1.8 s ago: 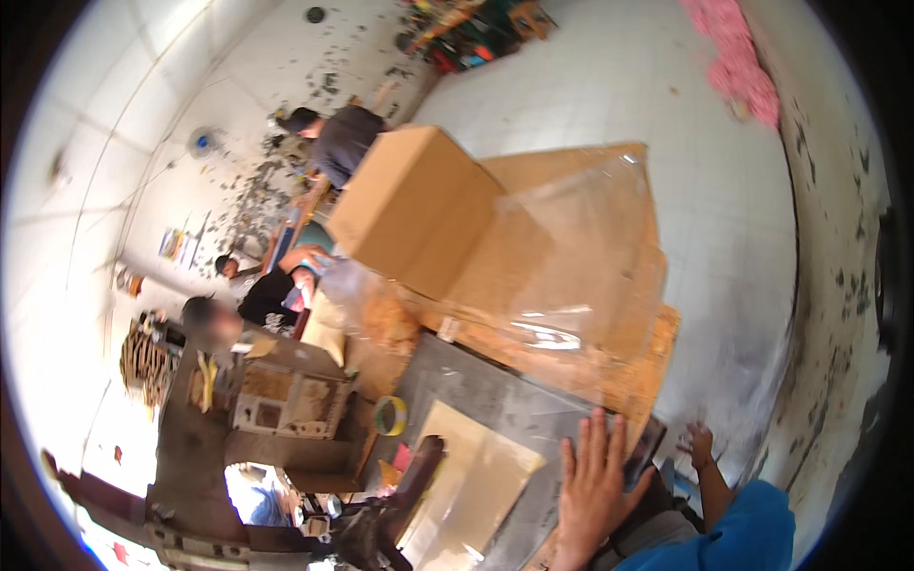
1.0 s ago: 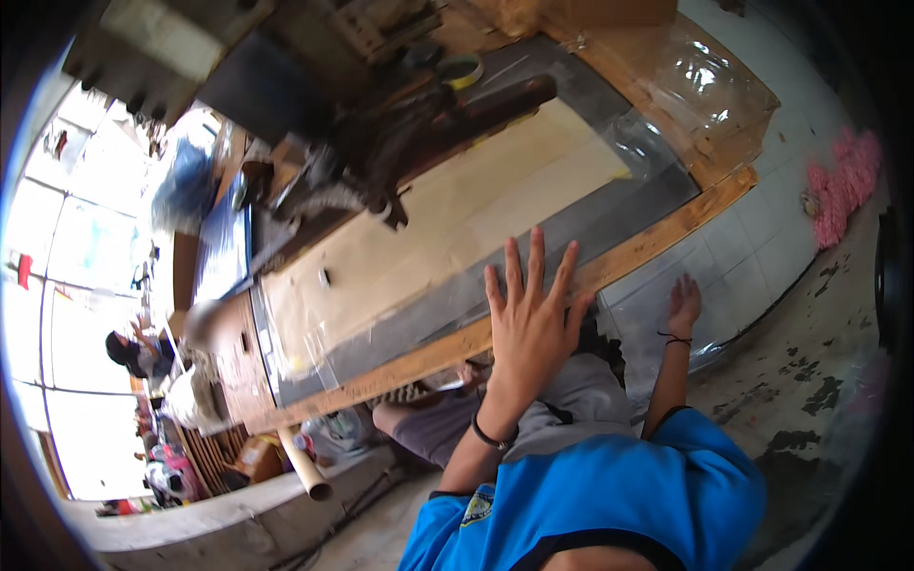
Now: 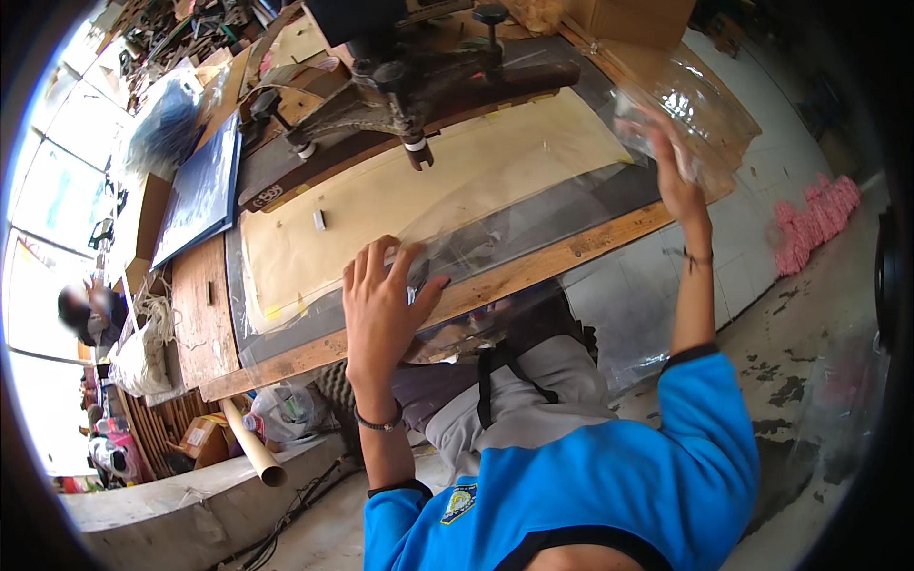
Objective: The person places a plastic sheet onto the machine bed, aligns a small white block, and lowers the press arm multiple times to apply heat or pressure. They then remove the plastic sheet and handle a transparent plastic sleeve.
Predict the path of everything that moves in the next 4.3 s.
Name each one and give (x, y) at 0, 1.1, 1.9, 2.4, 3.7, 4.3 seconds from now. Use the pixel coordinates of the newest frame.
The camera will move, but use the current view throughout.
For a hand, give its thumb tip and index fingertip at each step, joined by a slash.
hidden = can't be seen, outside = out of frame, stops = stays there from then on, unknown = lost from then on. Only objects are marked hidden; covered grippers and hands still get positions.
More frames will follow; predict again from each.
clear plastic sheet: (550, 250) (564, 248) (573, 242) (586, 233) (496, 300) (403, 267)
left hand: (440, 284)/(418, 249) (515, 299)/(496, 232) (502, 287)/(466, 238) (498, 299)/(462, 244) (422, 345)/(399, 339) (264, 286)/(246, 262)
right hand: (654, 129)/(634, 109) (701, 96)/(690, 93) (692, 137)/(677, 133) (742, 122)/(739, 100) (541, 219)/(515, 207) (560, 153)/(531, 132)

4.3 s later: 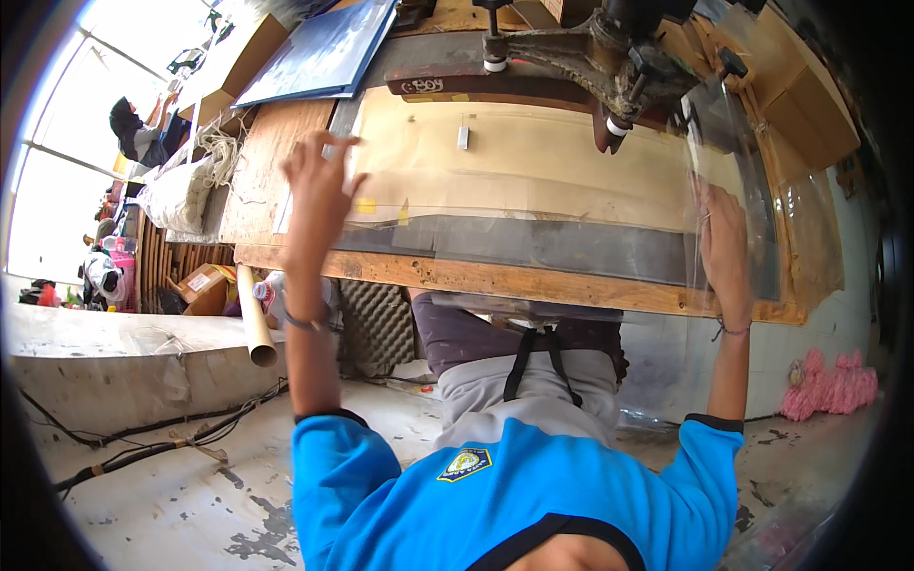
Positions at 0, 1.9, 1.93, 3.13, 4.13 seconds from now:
clear plastic sheet: (528, 228) (548, 236) (549, 236) (556, 232) (591, 229)
left hand: (364, 172)/(358, 140) (509, 231)/(510, 210) (509, 231)/(510, 210) (512, 234)/(513, 215) (495, 208)/(473, 184)
right hand: (706, 207)/(694, 174) (751, 245)/(752, 224) (751, 245)/(752, 224) (750, 243)/(749, 228) (766, 263)/(767, 249)

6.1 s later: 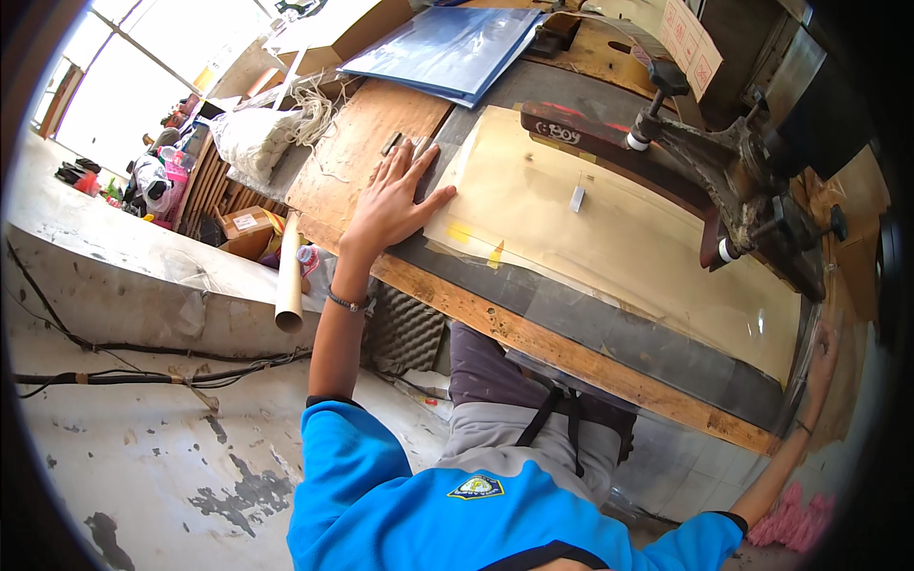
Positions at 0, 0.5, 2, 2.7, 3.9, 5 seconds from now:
clear plastic sheet: (607, 293) (621, 296) (643, 346) (683, 363) (596, 288) (601, 292)
left hand: (454, 192)/(430, 143) (465, 193)/(439, 142) (664, 402)/(677, 320) (560, 292)/(585, 263) (529, 239)/(526, 183) (492, 209)/(477, 156)
right hand: (818, 334)/(819, 323) (822, 342)/(822, 334) (604, 484)/(602, 458) (834, 469)/(842, 459) (760, 364)/(769, 334) (766, 357)/(774, 332)

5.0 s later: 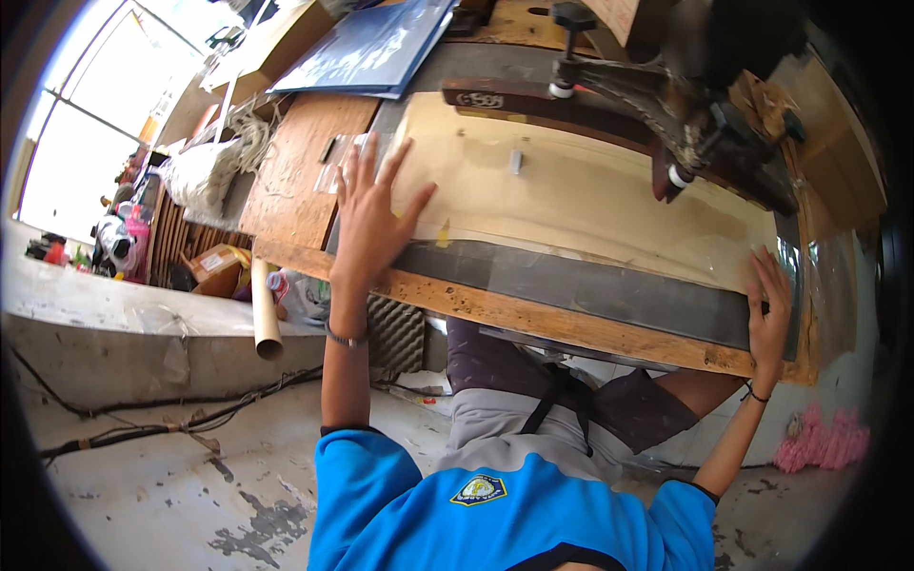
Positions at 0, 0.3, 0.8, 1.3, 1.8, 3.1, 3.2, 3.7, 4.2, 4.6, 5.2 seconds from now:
clear plastic sheet: (564, 250) (578, 249) (578, 249) (571, 232) (568, 244) (563, 245) (564, 246) (552, 248) (554, 242) (518, 239) (518, 234)
left hand: (436, 189)/(412, 141) (539, 234)/(545, 175) (540, 223)/(542, 170) (525, 226)/(534, 176) (529, 236)/(538, 169) (530, 236)/(540, 163) (532, 236)/(540, 162) (512, 218)/(520, 157) (455, 204)/(468, 154) (409, 176)/(414, 137) (410, 177)/(397, 132)

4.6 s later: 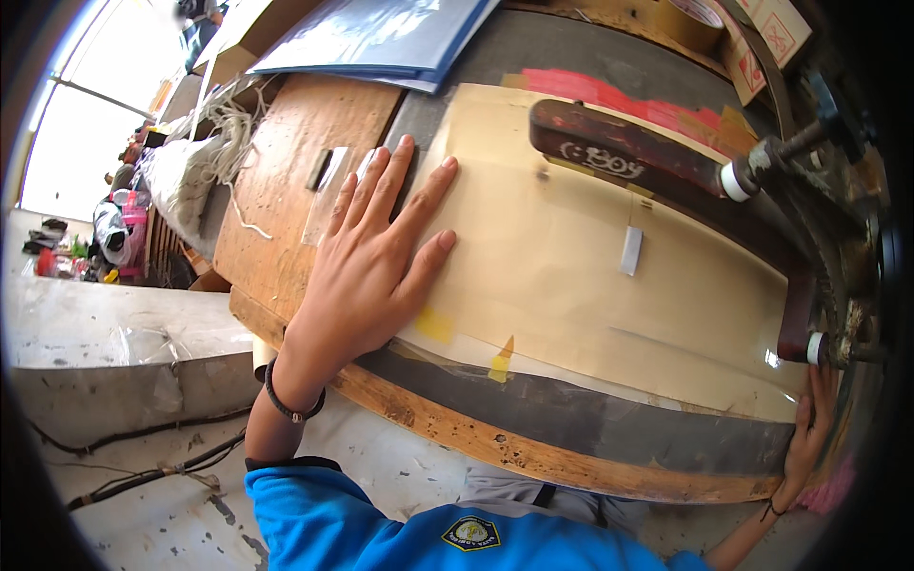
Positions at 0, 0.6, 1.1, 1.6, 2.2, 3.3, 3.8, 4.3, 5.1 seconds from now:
clear plastic sheet: (586, 321) (587, 316) (590, 314) (609, 321) (626, 330) (692, 353) (699, 351) (668, 340) (662, 339)
left hand: (442, 236)/(452, 167) (444, 233)/(424, 153) (433, 223)/(417, 149) (516, 317)/(533, 233) (506, 311)/(521, 227) (632, 348)/(668, 260) (630, 351)/(660, 257) (629, 352)/(665, 259) (625, 336)/(662, 254)
right hand: (806, 399)/(813, 371) (809, 393)/(815, 361) (810, 396)/(815, 365) (814, 400)/(819, 372) (813, 398)/(817, 372) (769, 401)/(786, 344) stops

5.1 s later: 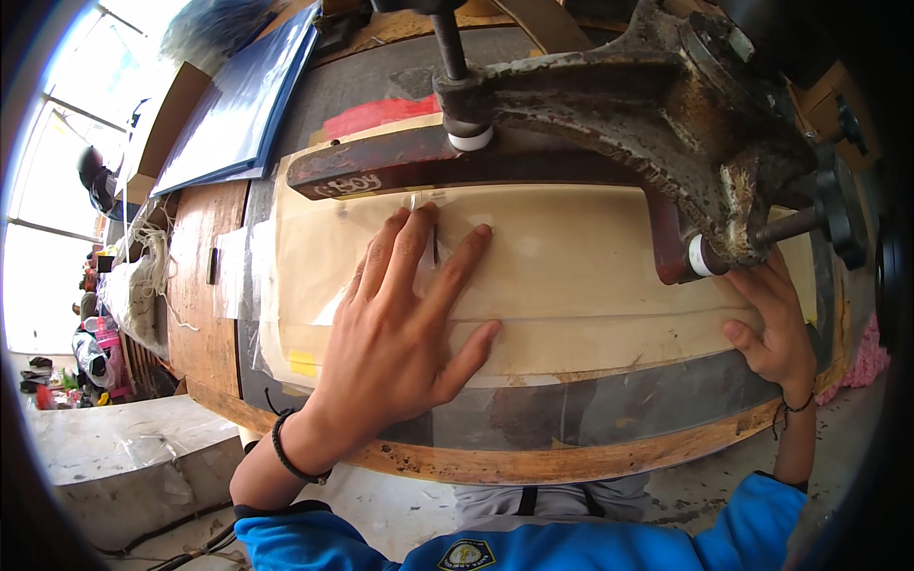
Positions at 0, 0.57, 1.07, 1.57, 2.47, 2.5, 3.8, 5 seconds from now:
clear plastic sheet: (536, 314) (532, 313) (534, 313) (535, 312) (621, 318) (627, 320) (614, 391) (565, 346)
left hand: (479, 325)/(483, 232) (481, 324)/(481, 233) (479, 325)/(482, 232) (477, 323)/(482, 231) (463, 316)/(484, 251) (460, 326)/(482, 261) (546, 463)/(631, 417) (517, 406)/(529, 314)
right hand: (723, 331)/(721, 265) (725, 330)/(725, 268) (726, 332)/(727, 274) (725, 332)/(727, 271) (733, 317)/(732, 267) (749, 311)/(751, 264) (692, 504)/(676, 488) (701, 405)/(709, 327)

